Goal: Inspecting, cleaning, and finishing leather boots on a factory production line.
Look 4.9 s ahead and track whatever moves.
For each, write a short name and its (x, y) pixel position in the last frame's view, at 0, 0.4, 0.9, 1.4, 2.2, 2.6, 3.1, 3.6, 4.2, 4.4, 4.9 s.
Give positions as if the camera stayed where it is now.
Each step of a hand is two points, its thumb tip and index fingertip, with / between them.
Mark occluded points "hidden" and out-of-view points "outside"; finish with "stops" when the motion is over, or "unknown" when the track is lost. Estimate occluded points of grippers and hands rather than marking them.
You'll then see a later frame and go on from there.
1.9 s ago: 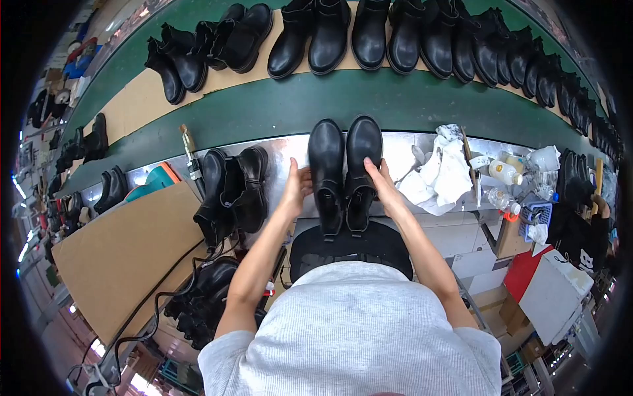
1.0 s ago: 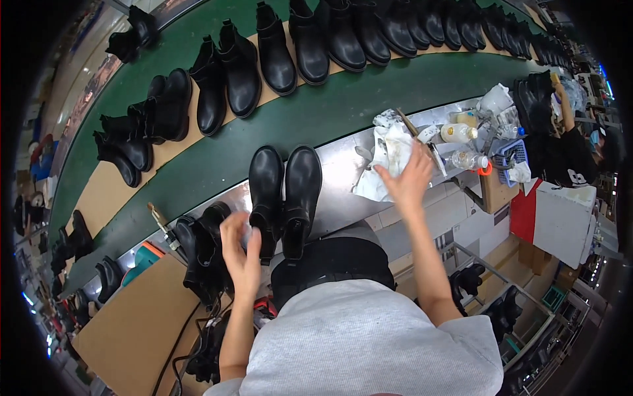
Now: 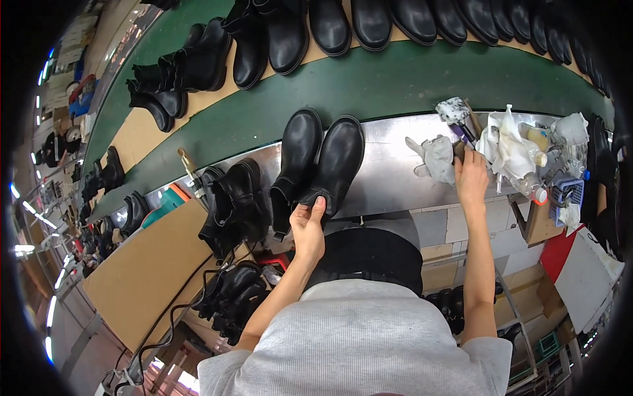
black leather ankle boot: (296, 168) (296, 168) (296, 168) (296, 168) (296, 168) (296, 168) (296, 168) (310, 179) (273, 147) (267, 146) (284, 154)
black leather ankle boot: (335, 166) (340, 153) (332, 164) (336, 162) (339, 154) (336, 167) (333, 170) (346, 172) (289, 181) (287, 181) (306, 175)
brown rubber cleaning block: (460, 151) (326, 173) (352, 197) (355, 180) (330, 174) (388, 177) (398, 157) (420, 147) stops
left hand: (321, 199)/(322, 194) (325, 196)/(329, 192) (323, 196)/(327, 192) (325, 196)/(329, 193) (323, 192)/(328, 189) (323, 192)/(327, 188) (299, 211)/(316, 212) (236, 167)/(289, 162) (281, 155)/(324, 147) (302, 147)/(325, 133) (272, 147)/(305, 138)
right hand: (460, 160)/(468, 148) (318, 174)/(321, 159) (342, 202)/(345, 186) (344, 183)/(350, 168) (322, 177)/(325, 158) (385, 172)/(394, 157) (395, 155)/(403, 144) (369, 163)/(348, 165) (372, 134)/(358, 130) (356, 146)/(360, 128) (328, 165)/(349, 144)

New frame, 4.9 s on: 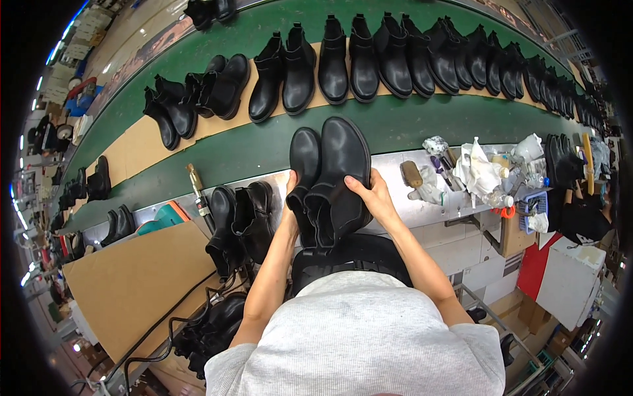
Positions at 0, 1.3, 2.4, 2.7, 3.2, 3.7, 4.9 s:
black leather ankle boot: (304, 176) (318, 163) (318, 163) (318, 163) (318, 163) (318, 163) (310, 188)
black leather ankle boot: (340, 180) (362, 242) (356, 239) (361, 235) (361, 234) (371, 229) (382, 176)
black touch-up pen: hidden hidden (385, 230) (382, 232) (381, 231) (397, 214) hidden
white sponge with black spots: (435, 147) (435, 147) (314, 185) (315, 185) (316, 184) (323, 180) (436, 157)
left hand: (291, 171)/(316, 168) (335, 202)/(337, 200) (324, 204)/(333, 205) (327, 204)/(335, 204) (326, 203)/(335, 203) (336, 200)/(343, 197) (310, 177)/(328, 179)
right hand: (348, 182)/(358, 171) (438, 173)/(440, 171) (389, 248)/(391, 230) (387, 249)/(388, 230) (388, 247)/(388, 230) (405, 234)/(407, 212) (389, 162)/(380, 154)

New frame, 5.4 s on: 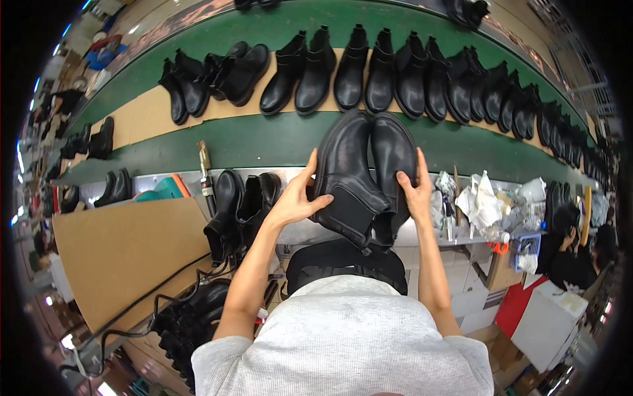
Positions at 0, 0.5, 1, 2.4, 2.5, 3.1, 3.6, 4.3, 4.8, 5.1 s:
black leather ankle boot: (347, 178) (339, 129) (326, 182) (322, 186) (328, 190) (239, 86) (134, 90) (142, 92) (156, 95) (156, 95)
black leather ankle boot: (392, 173) (379, 133) (368, 185) (353, 189) (356, 194) (278, 95) (149, 91) (146, 106) stops
black leather ankle boot: (192, 84) (192, 84) (192, 84) (192, 84) (192, 84) (192, 84) (192, 84) (185, 82) (298, 103) (317, 187)
black leather ankle boot: (174, 94) (174, 94) (174, 94) (174, 94) (174, 94) (174, 94) (174, 94) (168, 81) (334, 122) (353, 200)
left hand: (333, 200)/(316, 152) (314, 139)/(326, 151) (309, 184)/(319, 184) (332, 169)/(314, 146) (330, 171)/(314, 154) (233, 140)/(221, 142) (132, 102)/(128, 104) (164, 81)/(163, 76) (280, 154)/(282, 152) (316, 250)/(320, 246)
right hand: (398, 173)/(418, 149) (400, 146)/(383, 147) (392, 183)/(373, 181) (354, 172)/(373, 161) (365, 176)/(382, 167) (375, 179)/(376, 173) (381, 227)/(390, 200) (366, 229)/(384, 199) (417, 199)/(424, 194) (408, 198)/(421, 185)

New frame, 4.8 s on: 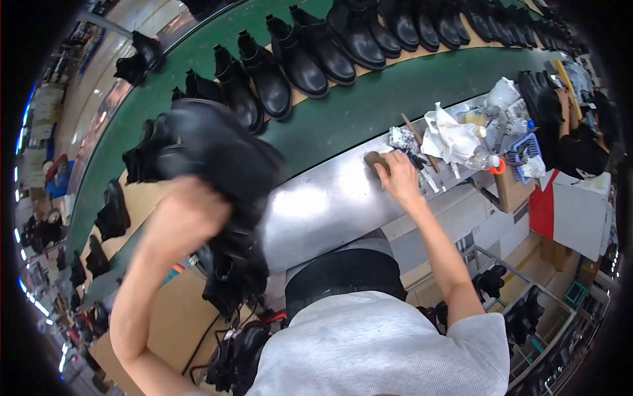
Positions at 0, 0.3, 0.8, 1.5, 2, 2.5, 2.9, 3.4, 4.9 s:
black leather ankle boot: (193, 168) (273, 213) (273, 214) (268, 211) (273, 208) (270, 210) (268, 211) (264, 201) (265, 211)
black leather ankle boot: (232, 163) (309, 209) (302, 199) stops
brown rubber cleaning block: (376, 163) (372, 163) (296, 197) (272, 230) (270, 211) (276, 238) (280, 237) (248, 216) (271, 215)
left hand: (209, 218)/(208, 218) (301, 271)/(304, 265) (269, 234)/(281, 246) (258, 237)/(274, 248) (266, 237)/(280, 252) (262, 235)/(277, 254) (262, 237)/(277, 252) (259, 233)/(273, 249) (253, 235)/(267, 247)
right hand: (379, 168)/(384, 158) (370, 171)/(376, 151) (292, 191)/(297, 187) (281, 236)/(275, 220) (271, 205)/(275, 191) (281, 240)/(279, 222) (286, 241)/(284, 224) (261, 223)/(250, 204) (274, 218)/(266, 212)

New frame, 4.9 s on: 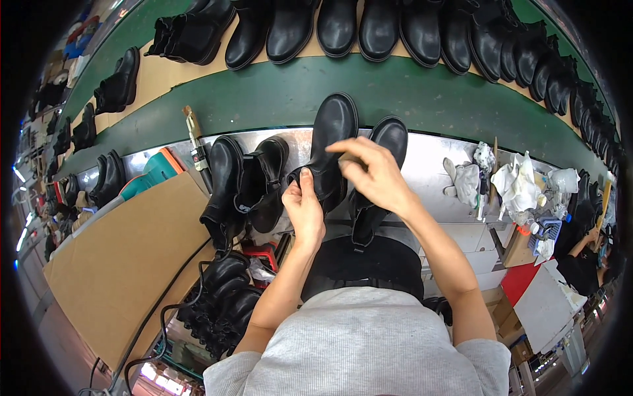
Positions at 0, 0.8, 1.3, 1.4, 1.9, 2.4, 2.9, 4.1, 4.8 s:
black leather ankle boot: (329, 148) (340, 156) stops
black leather ankle boot: (380, 173) (380, 173) (381, 170) (381, 170) (390, 170) (391, 165) (395, 169) (411, 181) (413, 178)
brown rubber cleaning block: (351, 163) (441, 192) (440, 185) (434, 184) (389, 179) (386, 192) (443, 178) (429, 172) (429, 172)
black touch-up pen: hidden hidden hidden hidden hidden hidden hidden (412, 228) (400, 221)
white sponge with black spots: (484, 156) (484, 156) (484, 156) (484, 156) (484, 156) (484, 156) (484, 156) (366, 185) (373, 245)
left hand: (303, 169)/(314, 190) (380, 243)/(379, 227) (370, 200)/(378, 214) (375, 201)/(381, 211) (396, 209)/(401, 220) (389, 207)/(389, 227) (387, 200)/(392, 207) (380, 177)/(360, 151) (399, 249)/(389, 217)
right hand: (344, 165)/(338, 153) (450, 174)/(441, 168) (439, 179)/(442, 164) (436, 176)/(440, 162) (387, 172)/(391, 159) (382, 185)/(386, 170) (447, 168)/(450, 159) (407, 246)/(421, 227) (393, 230)/(404, 215)

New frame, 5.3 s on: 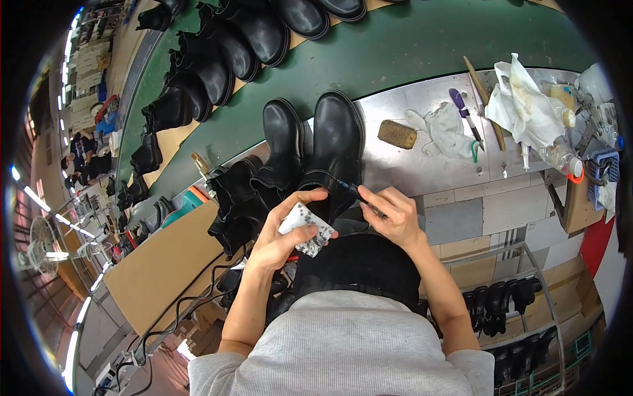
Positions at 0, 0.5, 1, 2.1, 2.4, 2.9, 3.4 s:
brown rubber cleaning block: (398, 135) (398, 135) (398, 135) (398, 135) (392, 133) (371, 152) (351, 147)
black touch-up pen: (358, 194) (356, 196) (351, 197) (487, 120) (481, 123) stops
white sponge with black spots: (307, 229) (306, 229) (306, 228) (457, 85) stops
left hand: (315, 232)/(325, 199) (313, 231)/(321, 196) (315, 231)/(323, 195) (331, 222)/(327, 202) (349, 181)/(346, 177) (338, 175)/(336, 168) (340, 176)/(343, 172)
right hand: (368, 205)/(363, 189) (360, 208)/(358, 191) (355, 211)/(357, 192) (480, 139)/(495, 126) (399, 140)/(399, 122) (377, 158)/(377, 147) (360, 154)/(359, 142)

